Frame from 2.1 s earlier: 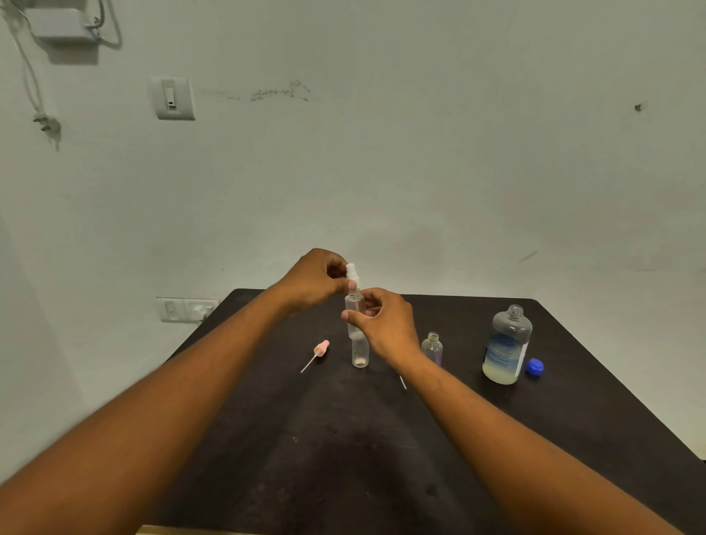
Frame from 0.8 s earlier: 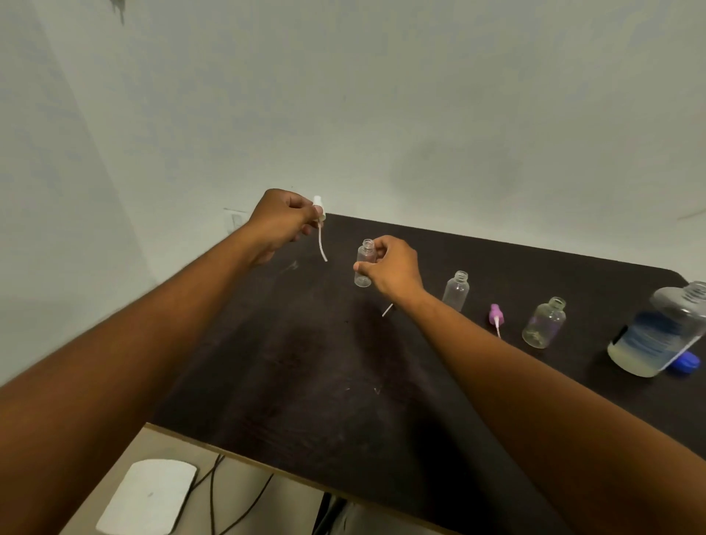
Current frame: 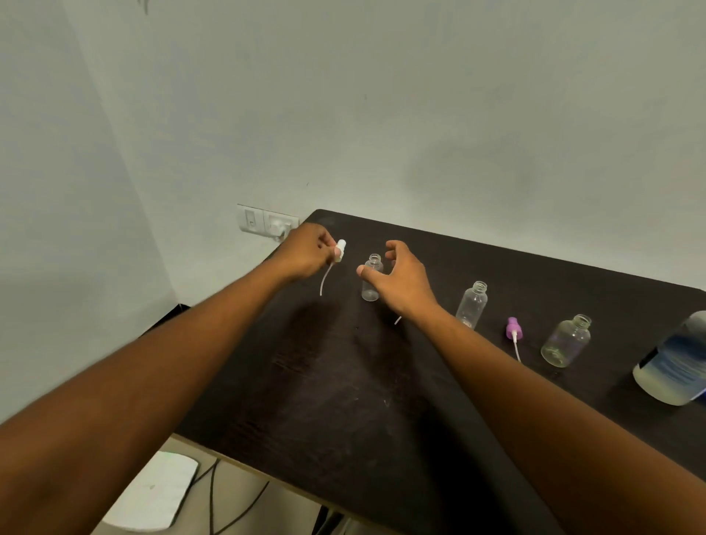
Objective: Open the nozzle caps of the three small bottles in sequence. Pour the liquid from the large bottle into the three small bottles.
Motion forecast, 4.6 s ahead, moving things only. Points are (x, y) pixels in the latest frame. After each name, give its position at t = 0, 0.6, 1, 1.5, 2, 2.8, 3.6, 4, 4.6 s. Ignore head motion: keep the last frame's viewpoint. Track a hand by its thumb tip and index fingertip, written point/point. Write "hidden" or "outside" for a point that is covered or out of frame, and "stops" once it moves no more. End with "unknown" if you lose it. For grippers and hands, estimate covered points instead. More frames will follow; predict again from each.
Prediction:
white spray nozzle with tube: (339, 252) (350, 268) (348, 270) stops
large clear bottle with blue label: (676, 364) (676, 364) (676, 364) (676, 364) (676, 364) (676, 364) (690, 353) (695, 339) outside
left hand: (337, 251)/(334, 252) (352, 268)/(342, 269) (348, 266)/(340, 272) (341, 254)/(335, 256) (416, 226)/(404, 204) (623, 279)/(598, 244) (604, 308)/(569, 280) (606, 333)/(563, 289) (587, 355)/(576, 325)
right hand: (360, 266)/(387, 242) (384, 235)/(400, 224) (383, 235)/(401, 224) (389, 239)/(415, 214) (491, 243)/(530, 201) (703, 318)/outside (667, 338)/outside (673, 325)/outside (683, 306)/outside

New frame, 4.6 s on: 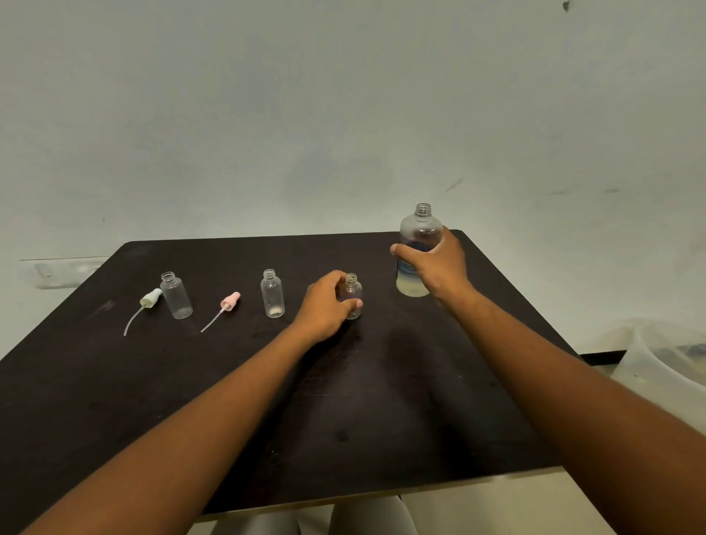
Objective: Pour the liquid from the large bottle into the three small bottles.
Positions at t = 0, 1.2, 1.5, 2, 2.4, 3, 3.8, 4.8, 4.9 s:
small wide clear bottle: (351, 297) (287, 224) (290, 222) (294, 225) (294, 229) (298, 230) (301, 231) stops
large clear bottle with blue label: (418, 253) (364, 224) (365, 227) (369, 229) (374, 224) (380, 210) (386, 199) (391, 192) (390, 190)
left hand: (360, 303)/(352, 283) (291, 223)/(287, 199) (293, 223)/(290, 193) (298, 227)/(295, 196) (299, 232)/(294, 201) (303, 233)/(295, 202) (307, 234)/(296, 201) stops
right hand: (393, 247)/(415, 229) (332, 226)/(342, 197) (333, 242)/(336, 206) (337, 247)/(338, 210) (344, 248)/(343, 213) (354, 240)/(351, 203) (359, 231)/(353, 196) (366, 225)/(357, 188) (367, 224)/(357, 187)

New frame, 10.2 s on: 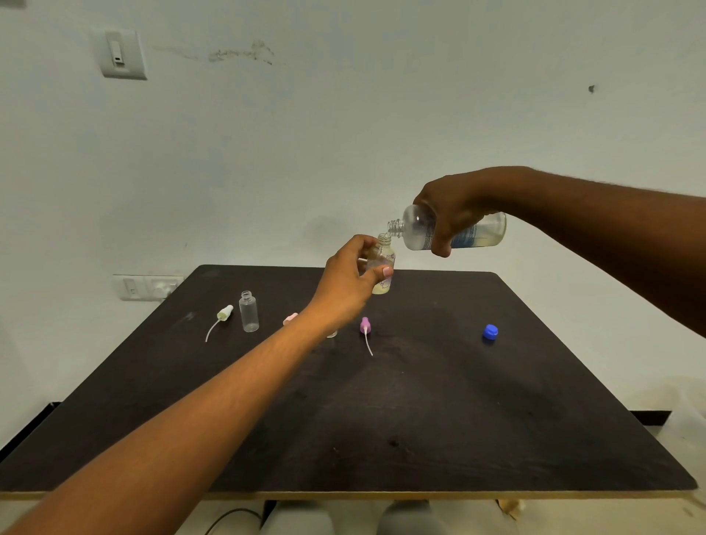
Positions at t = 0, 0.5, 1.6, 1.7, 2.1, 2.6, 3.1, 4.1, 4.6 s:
small slim clear bottle: (332, 334) (332, 334) (332, 334) (332, 334) (332, 334) (332, 334) (332, 334) (332, 334) (332, 309)
small wide clear bottle: (382, 265) (385, 260) (406, 299) (406, 304) (406, 316) (404, 324) stops
large clear bottle with blue label: (451, 227) (446, 251) (464, 269) (464, 271) (465, 276) (464, 279) (453, 267) (381, 250) (384, 255)
left hand: (387, 265)/(376, 240) (391, 261)/(380, 236) (411, 306)/(404, 286) (412, 310)/(404, 292) (411, 323)/(403, 304) (411, 331)/(402, 311) (401, 319)/(383, 291) (342, 315)/(321, 290) (343, 312)/(335, 303)
right hand: (438, 256)/(430, 230) (426, 271)/(421, 249) (443, 272)/(448, 253) (444, 274)/(450, 255) (446, 278)/(453, 259) (445, 280)/(451, 262) (432, 268)/(439, 250) (362, 253)/(367, 235) (365, 258)/(371, 241)

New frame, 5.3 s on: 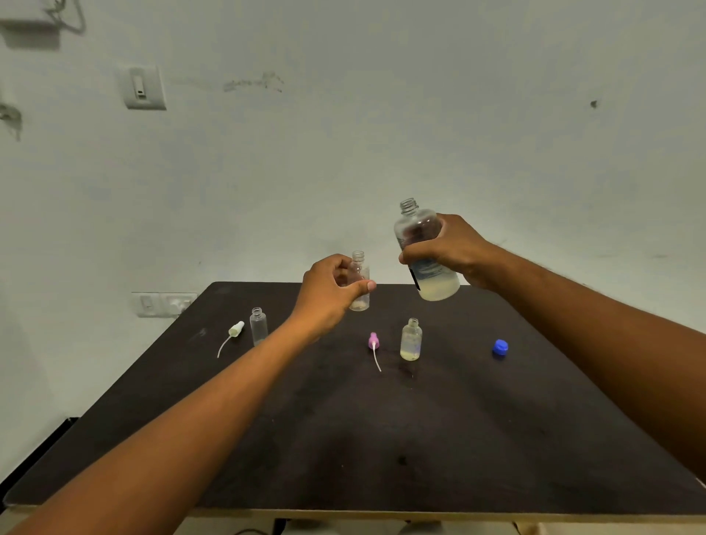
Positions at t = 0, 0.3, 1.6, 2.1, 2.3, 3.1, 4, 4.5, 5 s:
small slim clear bottle: (359, 281) (366, 274) (368, 285) (371, 291) (371, 291) (372, 291) (374, 294) stops
large clear bottle with blue label: (426, 252) (435, 259) (433, 265) (438, 262) (438, 261) stops
left hand: (374, 282)/(357, 268) (380, 277)/(363, 258) (382, 290)/(370, 266) (385, 295)/(373, 274) (384, 295)/(375, 275) (386, 296)/(374, 275) stops
right hand: (402, 259)/(405, 236) (410, 274)/(408, 245) (414, 290)/(410, 257) (419, 288)/(411, 257) (421, 288)/(412, 258) (425, 286)/(414, 257) (430, 286)/(420, 258) stops

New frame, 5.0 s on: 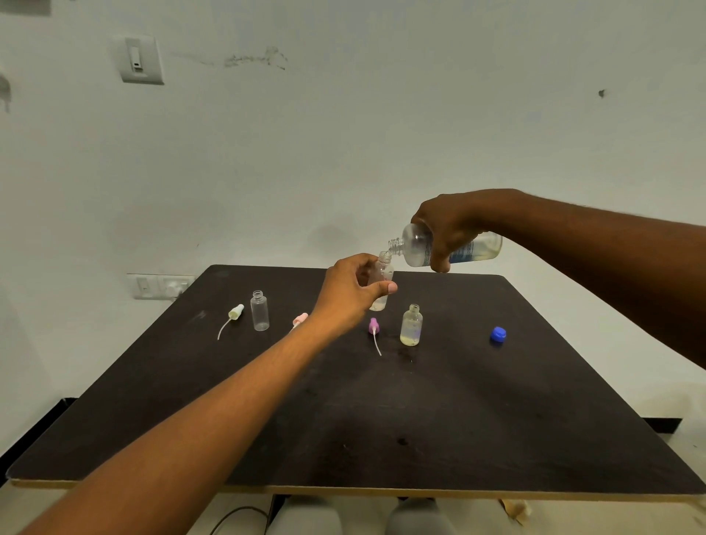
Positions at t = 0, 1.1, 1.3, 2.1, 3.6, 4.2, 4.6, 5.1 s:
small slim clear bottle: (381, 281) (380, 282) (381, 282) (379, 280) (339, 308) (334, 320) stops
large clear bottle with blue label: (448, 244) (447, 243) (448, 243) (447, 243) (410, 250) (402, 262) (379, 255) (316, 252)
left hand: (395, 283)/(382, 262) (394, 283)/(378, 260) (395, 284)/(379, 262) (393, 283)/(378, 259) (347, 313)/(338, 298) (343, 325)/(332, 306) (319, 316)/(302, 292) (268, 309)/(247, 287)
right hand: (438, 272)/(425, 246) (436, 270)/(424, 243) (436, 271)/(425, 242) (435, 269)/(425, 243) (387, 251)/(396, 235) (379, 262)/(390, 246) (353, 255)/(365, 238) (292, 254)/(305, 236)

